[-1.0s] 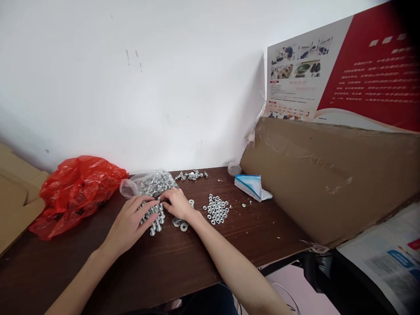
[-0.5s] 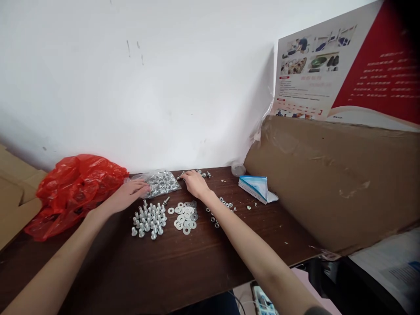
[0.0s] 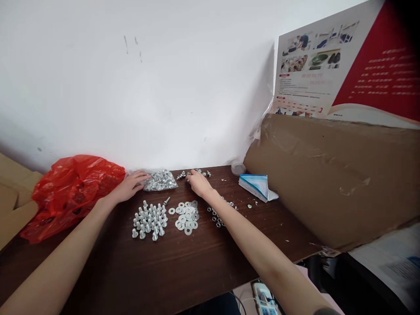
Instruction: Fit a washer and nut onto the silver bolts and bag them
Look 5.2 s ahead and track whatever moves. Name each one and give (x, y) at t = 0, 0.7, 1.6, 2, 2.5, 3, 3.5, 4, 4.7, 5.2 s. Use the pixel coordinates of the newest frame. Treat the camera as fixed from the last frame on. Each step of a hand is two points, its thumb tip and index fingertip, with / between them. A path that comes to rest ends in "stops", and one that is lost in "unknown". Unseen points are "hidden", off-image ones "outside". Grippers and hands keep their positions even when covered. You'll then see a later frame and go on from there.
silver bolt: (187, 179) (180, 186) (176, 192) (178, 190) (181, 186) (181, 187) (181, 185) (181, 188) (181, 195) (187, 189)
silver hex nut: hidden (178, 186) (175, 192) (176, 190) (178, 187) (177, 188) (179, 186) (178, 189) (181, 197) (186, 192)
flat silver washer: hidden (180, 186) (177, 192) (177, 190) (179, 186) (179, 187) (180, 186) (179, 189) (181, 196) (187, 191)
left hand: (146, 183)/(151, 177) (156, 182)/(160, 179) (176, 193)/(179, 190) (174, 192)/(174, 190) (171, 186)/(177, 201) (168, 182)/(177, 195) (169, 181)/(181, 189) (169, 180)/(181, 182) (181, 191)/(184, 188) (177, 190)/(183, 191)
right hand: (193, 181)/(187, 181) (183, 186)/(181, 181) (179, 191)/(178, 190) (180, 189)/(179, 191) (184, 184)/(183, 186) (184, 184)/(183, 186) (185, 184)/(184, 185) (186, 184)/(184, 185) (181, 190)/(177, 191) (188, 183)/(186, 186)

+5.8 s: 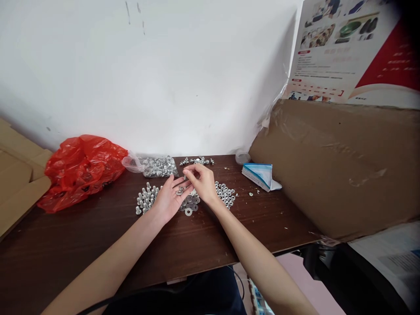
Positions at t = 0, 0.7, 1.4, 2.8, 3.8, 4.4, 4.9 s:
silver bolt: (185, 177) (190, 170) hidden hidden hidden (173, 182) hidden
silver hex nut: (182, 188) (182, 185) (211, 178) hidden hidden hidden hidden
left hand: (174, 176)/(182, 174) (174, 175)/(181, 173) (179, 195)/(192, 189) (200, 205)/(209, 208) (180, 186)/(173, 190) (172, 184)/(171, 188) (173, 182)/(167, 192)
right hand: (185, 170)/(184, 172) (189, 169)/(188, 169) (210, 175)/(209, 177) (198, 180)/(187, 179) (199, 179)/(195, 180) (177, 181)/(174, 183) (172, 187)/(169, 187)

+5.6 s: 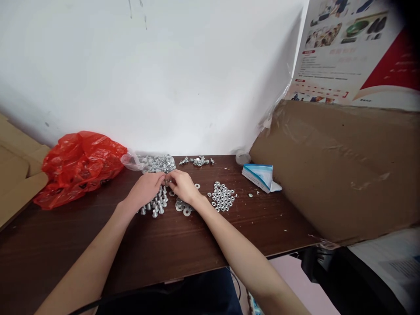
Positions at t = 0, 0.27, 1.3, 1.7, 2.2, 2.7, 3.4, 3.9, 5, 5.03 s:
silver bolt: hidden hidden hidden hidden (200, 165) (174, 169) (172, 172) (176, 170) stops
left hand: (163, 177)/(165, 183) (159, 179)/(167, 178) (169, 178)/(172, 177) (170, 179)/(172, 181) (168, 179)/(172, 179) (169, 173)/(171, 169) (174, 175)/(174, 172) (174, 172)/(175, 167) stops
right hand: (171, 182)/(165, 181) (171, 185)/(164, 179) (187, 172)/(180, 169) (201, 172)/(194, 162) (200, 168)/(196, 166) (176, 168)/(176, 166) (174, 171)/(175, 170) (176, 167)/(174, 172) (181, 167)/(181, 168) (180, 167)/(181, 168)

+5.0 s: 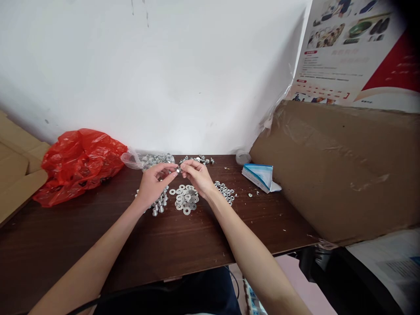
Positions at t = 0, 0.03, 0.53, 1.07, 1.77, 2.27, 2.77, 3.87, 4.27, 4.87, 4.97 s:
silver bolt: (179, 169) (179, 169) (181, 171) (188, 168) (188, 168) (188, 167) (189, 168) (176, 172) (180, 174) (185, 172) (185, 172)
silver hex nut: (178, 171) (178, 171) (180, 174) (186, 169) (186, 169) (186, 167) (187, 168) (174, 173) (178, 175) (183, 174) (183, 174)
flat silver washer: (178, 170) (179, 170) (181, 173) (187, 168) (187, 168) (187, 167) (188, 168) (175, 173) (179, 174) (184, 173) (184, 173)
left hand: (177, 173)/(178, 166) (177, 173)/(178, 167) (177, 172)/(177, 168) (176, 168)/(183, 171) (172, 163)/(183, 168) (182, 172)/(189, 186) (175, 163)/(189, 174) (172, 166)/(181, 166) (184, 179)/(180, 167) (179, 171)/(184, 172) (174, 168)/(180, 168)
right hand: (181, 166)/(182, 166) (181, 166)/(182, 167) (183, 164)/(187, 178) (192, 159)/(191, 175) (192, 157)/(191, 174) (192, 157)/(192, 175) (192, 158)/(192, 175) (176, 168)/(183, 179) (180, 164)/(184, 178) (186, 161)/(189, 176) (186, 160)/(189, 176)

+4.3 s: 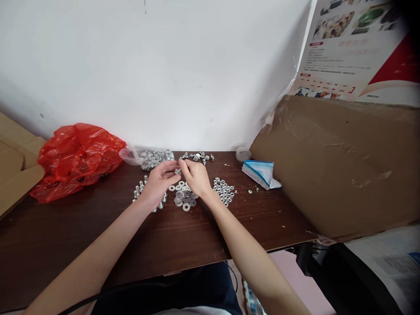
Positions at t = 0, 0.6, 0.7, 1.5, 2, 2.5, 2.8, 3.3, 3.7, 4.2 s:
silver bolt: (179, 170) (184, 168) (184, 169) (184, 168) (195, 156) hidden hidden hidden hidden hidden
silver hex nut: (177, 171) (182, 170) (182, 170) (182, 170) hidden hidden hidden hidden (179, 173) (189, 176)
left hand: (183, 176)/(179, 163) (178, 167)/(183, 168) (173, 164)/(179, 164) (177, 168)/(184, 167) (180, 180)/(185, 182) (173, 185)/(176, 187) (171, 186)/(177, 187) (168, 186)/(177, 188) (173, 180)/(180, 179) (185, 179)/(188, 167)
right hand: (179, 160)/(184, 174) (185, 157)/(188, 173) (185, 156)/(188, 172) (185, 157)/(189, 172) (195, 155)/(193, 156) (186, 170)/(179, 170) (185, 177)/(173, 177) (183, 178)/(174, 181) (180, 171)/(176, 177) (189, 176)/(190, 180)

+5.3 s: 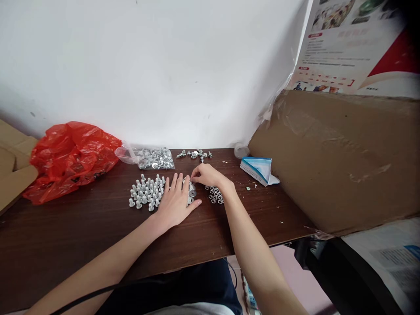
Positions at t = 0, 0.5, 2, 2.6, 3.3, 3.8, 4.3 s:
silver bolt: hidden hidden (189, 170) (172, 168) (162, 181) stops
left hand: (200, 200)/(189, 176) (199, 197)/(187, 177) (193, 194)/(194, 184) (194, 196)/(195, 189) (193, 196)/(196, 192) (195, 196)/(196, 183) (194, 196)/(195, 179)
right hand: (194, 179)/(190, 182) (194, 176)/(188, 180) (186, 166)/(192, 169) (172, 166)/(172, 167) (163, 181)/(164, 184) (190, 158)/(188, 166) (200, 162)/(197, 161)

